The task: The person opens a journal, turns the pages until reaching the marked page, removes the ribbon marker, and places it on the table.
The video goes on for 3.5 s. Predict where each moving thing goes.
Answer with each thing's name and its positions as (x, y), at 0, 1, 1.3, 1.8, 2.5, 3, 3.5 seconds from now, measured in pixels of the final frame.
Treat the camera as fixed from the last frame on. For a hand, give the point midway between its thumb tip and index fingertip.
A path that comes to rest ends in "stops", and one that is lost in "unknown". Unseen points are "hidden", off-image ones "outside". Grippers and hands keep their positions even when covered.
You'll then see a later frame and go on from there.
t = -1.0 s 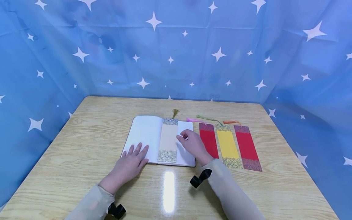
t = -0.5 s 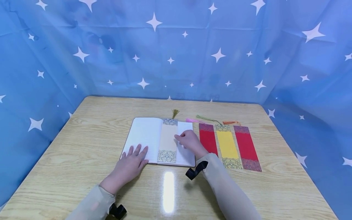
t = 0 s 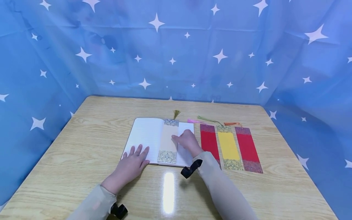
beige bookmark with patterned ends and tassel: (169, 141) (174, 140) (177, 139) (185, 135) (202, 132) (213, 131) (224, 132)
right hand: (181, 139) (184, 136) (186, 135) (196, 130) (213, 127) (225, 126) (235, 127)

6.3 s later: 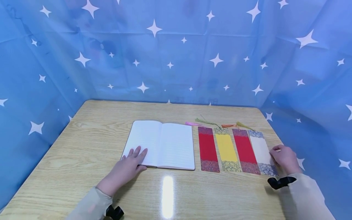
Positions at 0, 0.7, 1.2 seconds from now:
left hand: (151, 159) (140, 155) (148, 147)
right hand: (277, 151) (271, 144) (265, 140)

